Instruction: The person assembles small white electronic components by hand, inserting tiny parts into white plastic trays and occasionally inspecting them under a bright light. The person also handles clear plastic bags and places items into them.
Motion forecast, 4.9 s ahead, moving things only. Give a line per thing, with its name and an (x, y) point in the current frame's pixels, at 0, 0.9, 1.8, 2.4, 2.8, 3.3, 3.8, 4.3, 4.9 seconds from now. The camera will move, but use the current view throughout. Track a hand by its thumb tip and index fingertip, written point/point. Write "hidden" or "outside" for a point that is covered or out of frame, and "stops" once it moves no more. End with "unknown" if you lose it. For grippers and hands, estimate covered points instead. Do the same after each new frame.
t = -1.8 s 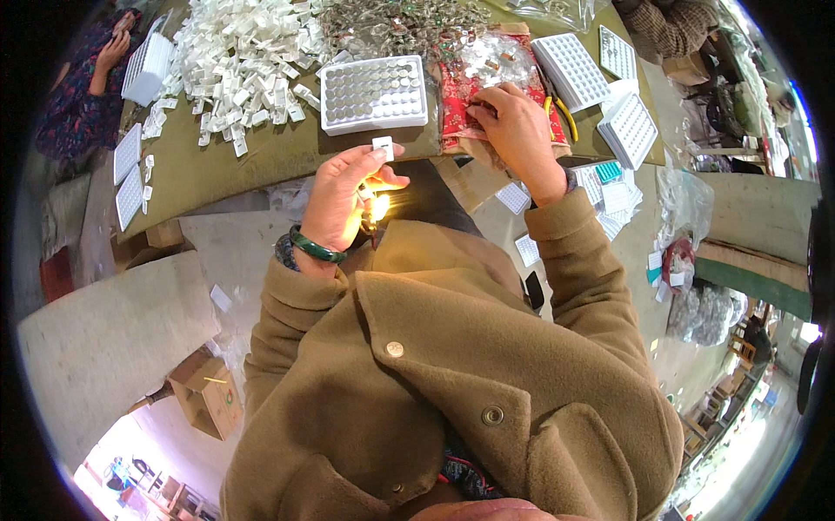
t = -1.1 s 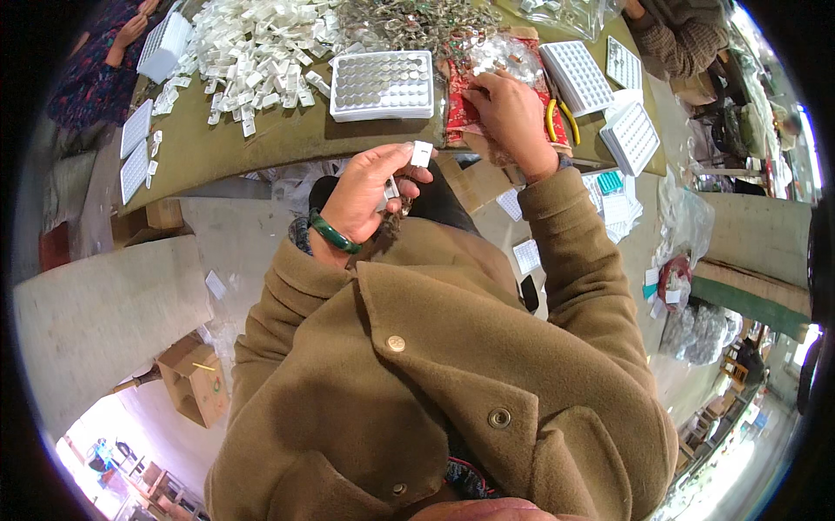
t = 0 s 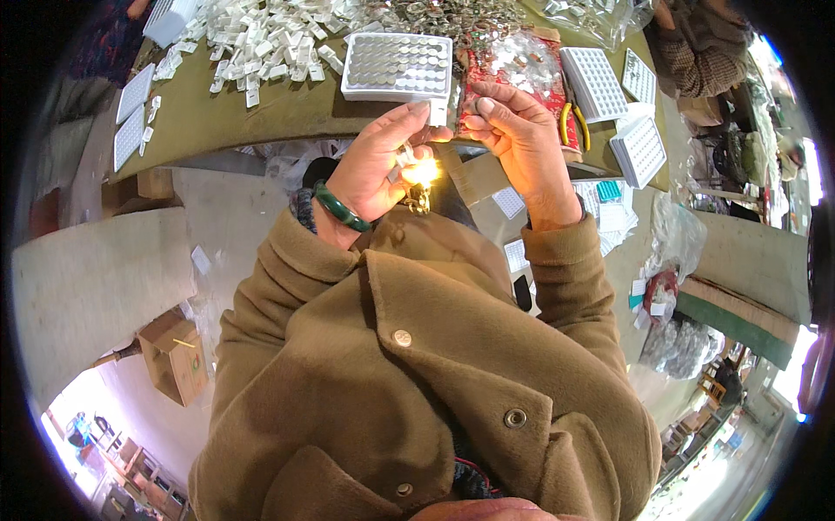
white battery case with LED wire string: (431, 133) (411, 117) (365, 94) (310, 86) (267, 79) (246, 104) (261, 138) (243, 179) (274, 221)
left hand: (419, 105)/(444, 109) (399, 103)/(413, 119) (370, 91)/(370, 96) (311, 52)/(323, 75) (273, 40)/(285, 65) (230, 71)/(257, 77) (242, 98)/(264, 100) (219, 133)/(248, 129) (220, 176)/(253, 142)
right hand: (487, 100)/(476, 88) (433, 110)/(432, 99) (388, 87)/(387, 82) outside outside outside outside unknown

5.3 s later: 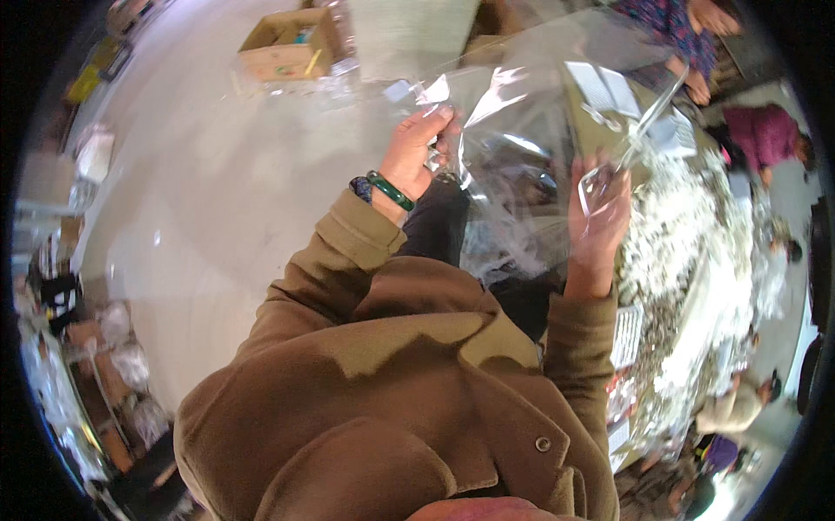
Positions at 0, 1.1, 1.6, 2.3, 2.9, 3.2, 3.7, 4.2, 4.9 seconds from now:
white battery case with LED wire string: (438, 159) hidden hidden hidden hidden hidden hidden hidden (386, 196)
clear plastic bag: (535, 137) (390, 180) (378, 170) (371, 166) (373, 159) (382, 155) (390, 155) (383, 164) (404, 144)
left hand: (447, 113)/(455, 118) (369, 207)/(371, 211) (349, 199)/(361, 211) (369, 170)/(380, 185) (368, 170)/(377, 172) (366, 167)/(377, 174) (366, 156)/(381, 164) (389, 166)/(396, 177) (373, 160)/(386, 165)
right hand: (628, 176)/(615, 159) (382, 202)/(383, 185) (377, 190)/(373, 189) (361, 161)/(348, 164) (368, 147)/(355, 151) (371, 146)/(367, 143) (383, 145)/(374, 153) (382, 158)/(369, 165) (415, 132)/(399, 128)

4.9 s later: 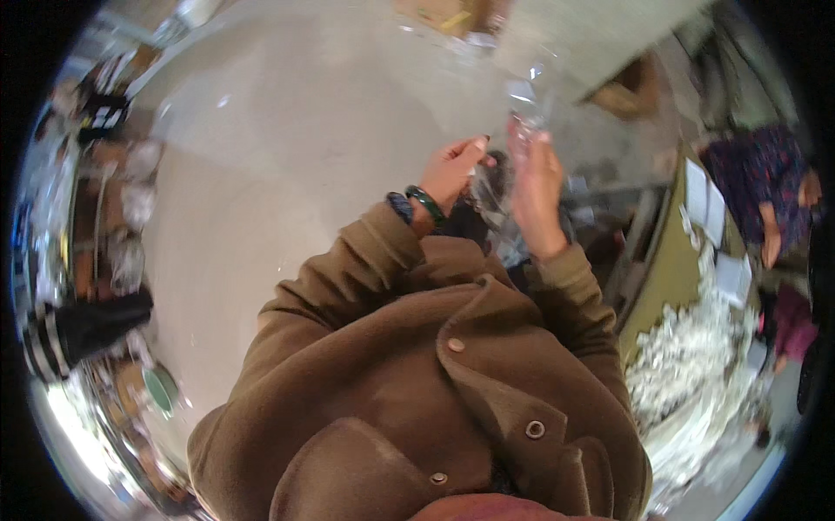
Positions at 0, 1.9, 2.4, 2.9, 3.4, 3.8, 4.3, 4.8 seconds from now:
white battery case with LED wire string: (475, 182) hidden (532, 197) (562, 179) hidden hidden hidden (587, 244)
clear plastic bag: (514, 143) (494, 202) (505, 210) (573, 206) (578, 243) (566, 231) (557, 286) (578, 262)
left hand: (482, 142)/(489, 154) (476, 185)/(486, 161) (479, 154)/(496, 148) (554, 144)/(543, 157) (558, 199)/(553, 197) (567, 156)/(570, 162) (545, 232)/(546, 240) (572, 165)/(579, 167)
right hand: (535, 141)/(520, 127) (519, 188)/(513, 183) (531, 254)/(545, 242) (609, 240)/(606, 242) (621, 297)/(617, 287) (590, 296)/(579, 298) (616, 321)/(606, 322) (618, 321)/(606, 308)

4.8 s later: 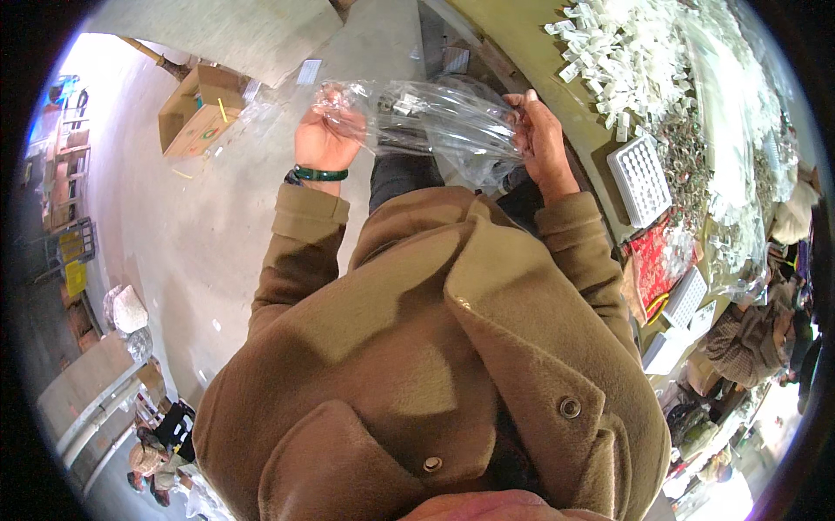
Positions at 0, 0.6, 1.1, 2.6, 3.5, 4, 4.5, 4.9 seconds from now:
white battery case with LED wire string: (407, 104) (438, 113) (411, 104) hidden hidden outside stops
clear plastic bag: (424, 120) (427, 116) (416, 103) (511, 1) outside outside stops
left hand: (317, 99)/(322, 92) (350, 101)/(359, 81) (349, 84)/(358, 95) outside (562, 43)/(548, 27) (582, 76)/(585, 62) (593, 100)/(594, 87) (589, 115)/(601, 103)
right hand: (523, 96)/(506, 102) (511, 86)/(499, 97) (484, 68)/(485, 56) outside outside (731, 179)/(727, 169) (679, 149)/(680, 148) (670, 145)/(671, 142)

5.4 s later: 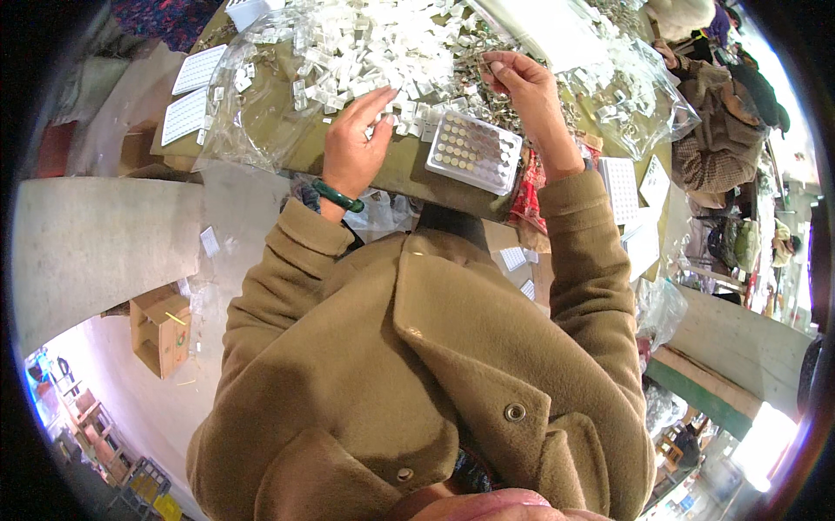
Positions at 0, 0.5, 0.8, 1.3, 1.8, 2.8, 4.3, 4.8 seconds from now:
coiled LED wire with green circuit board: (493, 72) (461, 78) (448, 71) (431, 87) (437, 163) (426, 164) (392, 180) (411, 187)
white hinged plastic battery case: hidden hidden hidden hidden (369, 128) (377, 132) (375, 156) (370, 156)
left hand: (391, 118)/(398, 92) (427, 95)/(434, 62) (431, 86)/(428, 69) (425, 92)/(426, 92) (428, 175)/(431, 172) (373, 137)/(380, 130) (374, 161)/(382, 156) (363, 161)/(377, 147)
right hand: (493, 65)/(483, 57) (462, 78)/(454, 70) (449, 72)/(443, 59) (437, 79)/(440, 77) (441, 164)/(443, 157) (423, 148)/(426, 145) (398, 173)/(397, 160) (409, 169)/(412, 158)

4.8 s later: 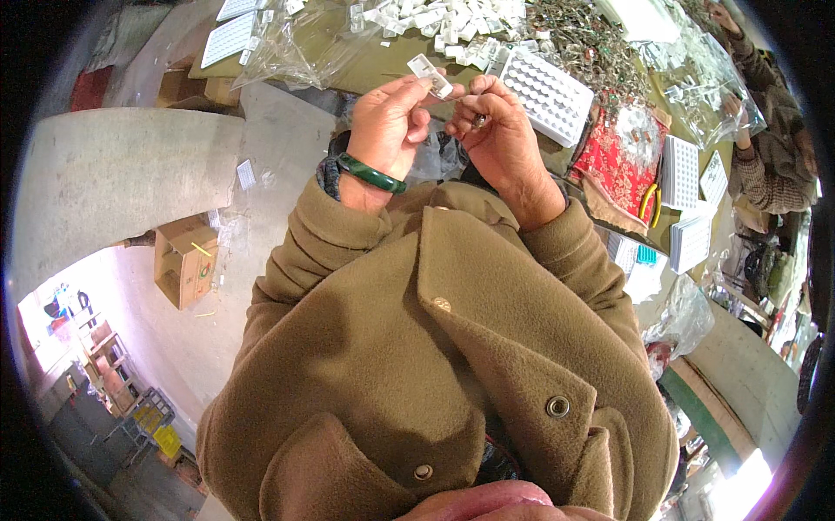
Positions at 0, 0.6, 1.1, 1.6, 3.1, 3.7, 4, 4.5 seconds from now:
coiled LED wire with green circuit board: (472, 117) (480, 125) (501, 158) (495, 155) (491, 149) (490, 142) (494, 145) hidden
white hinged plastic battery case: (431, 77) (463, 83) (484, 123) (492, 113) (488, 110) (485, 98) (487, 105) (483, 106)
left hand: (423, 81)/(439, 71) (450, 89)/(466, 94) (483, 133)/(493, 130) (485, 124)/(492, 127) (476, 119)/(487, 121) (479, 110)/(490, 114) (477, 116)/(491, 117) (476, 118)/(486, 111)
right hand: (473, 97)/(477, 87) (501, 127)/(499, 121) (553, 111)/(554, 106) (544, 109)/(544, 98) (519, 115)/(517, 107) (523, 104)/(526, 96) (502, 114)/(504, 105) (497, 120)/(494, 112)

